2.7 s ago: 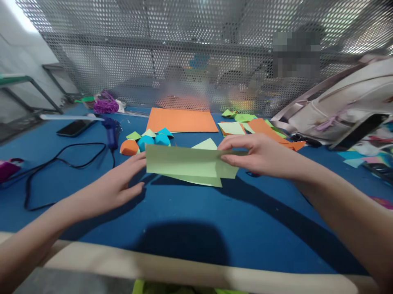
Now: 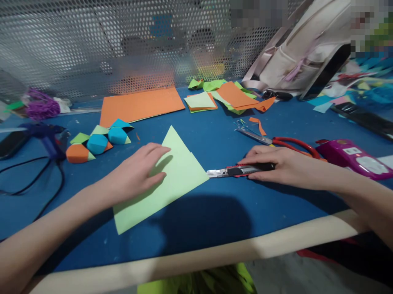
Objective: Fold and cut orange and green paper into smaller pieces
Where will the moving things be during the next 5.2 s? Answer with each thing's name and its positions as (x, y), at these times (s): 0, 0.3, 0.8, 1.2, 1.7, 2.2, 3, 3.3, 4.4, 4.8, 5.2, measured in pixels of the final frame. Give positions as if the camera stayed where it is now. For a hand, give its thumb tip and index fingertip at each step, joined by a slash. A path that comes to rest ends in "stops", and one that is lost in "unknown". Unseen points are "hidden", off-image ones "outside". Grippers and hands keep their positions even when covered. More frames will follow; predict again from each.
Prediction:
red and black utility knife: (238, 171) (237, 172) (238, 173) (242, 172) (240, 171) (239, 173) (240, 177) (239, 179) (232, 191) (230, 194) (225, 197)
left hand: (167, 170)/(171, 158) (174, 183)/(188, 172) unknown
right hand: (248, 174)/(236, 167) (248, 175)/(232, 168) (252, 178)/(235, 169) (253, 176)/(235, 167) (249, 173)/(231, 167) (250, 176)/(231, 171) (251, 181)/(231, 175) (249, 183)/(230, 177) (248, 200)/(229, 185) (245, 201)/(228, 188) (240, 203)/(223, 190)

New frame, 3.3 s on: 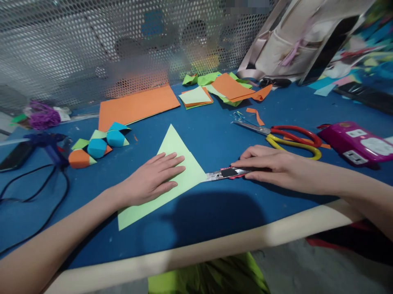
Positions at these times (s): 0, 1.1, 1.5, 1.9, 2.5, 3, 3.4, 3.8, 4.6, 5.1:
red and black utility knife: (233, 172) (228, 184) (227, 187) (222, 189) (216, 192) (215, 197) (212, 197) (207, 198) (197, 201) (192, 204)
right hand: (245, 176)/(227, 170) (244, 193)/(226, 179) (242, 193)/(225, 182) (237, 196)/(221, 184) (231, 200)/(215, 188) (231, 206)/(216, 195) (228, 206)/(212, 194) (225, 207)/(210, 195) (214, 210)/(200, 200) (208, 213)/(194, 204)

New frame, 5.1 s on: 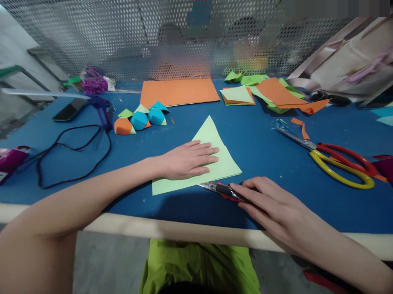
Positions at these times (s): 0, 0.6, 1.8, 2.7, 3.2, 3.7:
red and black utility knife: (226, 190) (215, 193) (195, 198) (173, 208) (279, 127) hidden
left hand: (209, 171)/(218, 161) (209, 172)/(218, 161) (209, 173)/(219, 161) (209, 173)/(219, 161) (209, 168)/(218, 156) (209, 141)/(211, 143)
right hand: (244, 202)/(228, 191) (235, 203)/(221, 192) (211, 204)/(201, 199) (190, 215)/(181, 202) (286, 136)/(273, 128) unknown

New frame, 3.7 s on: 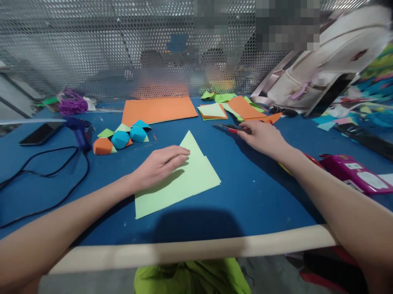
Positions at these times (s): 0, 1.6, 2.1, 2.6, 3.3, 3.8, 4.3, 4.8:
light green paper sheet: (183, 176) (185, 176) (192, 172) (190, 170) (182, 169) (178, 158) (187, 150) (194, 163)
light green paper strip: hidden hidden (252, 106) (242, 105) (247, 105) stops
left hand: (186, 157)/(190, 157) (177, 162)/(177, 151) (179, 187)/(185, 176) (184, 204)/(190, 182) (166, 158)/(167, 166) (141, 142)/(140, 146) (149, 144)/(145, 147) (157, 142)/(160, 147)

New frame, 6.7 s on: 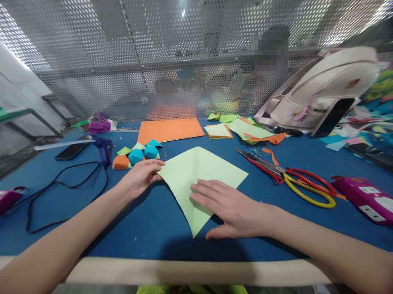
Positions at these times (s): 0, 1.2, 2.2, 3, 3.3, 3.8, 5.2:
light green paper sheet: (198, 181) (198, 170) (202, 181) (198, 174) (187, 192) (188, 184) (187, 178)
left hand: (164, 166)/(164, 165) (160, 193)/(170, 187) (182, 205)/(181, 211) (173, 188)/(177, 191) (138, 177)/(156, 178) (168, 211)/(174, 215) (158, 193)/(154, 196)
right hand: (207, 239)/(190, 197) (223, 177)/(223, 186) (228, 210)/(220, 208) (230, 183)/(229, 190) (219, 221)/(218, 228) (208, 227)/(201, 212) (223, 176)/(223, 181)

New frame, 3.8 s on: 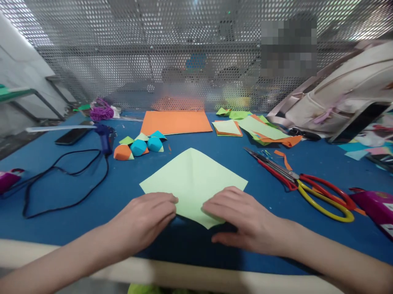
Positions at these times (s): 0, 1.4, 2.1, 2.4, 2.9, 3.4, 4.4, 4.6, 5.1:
left hand: (171, 210)/(176, 214) (160, 189)/(155, 192) (161, 188)/(159, 186) (162, 187)/(161, 189) (161, 183)/(163, 189) (154, 186)/(163, 188) (146, 193)/(151, 189) (143, 196)/(149, 191) (144, 194)/(145, 188)
right hand: (214, 232)/(206, 214) (232, 177)/(230, 182) (228, 179)/(224, 178) (231, 181)/(224, 182) (237, 181)/(228, 186) (236, 183)/(227, 186) (234, 188)/(228, 187) (234, 191)/(228, 188) (242, 185)/(232, 188)

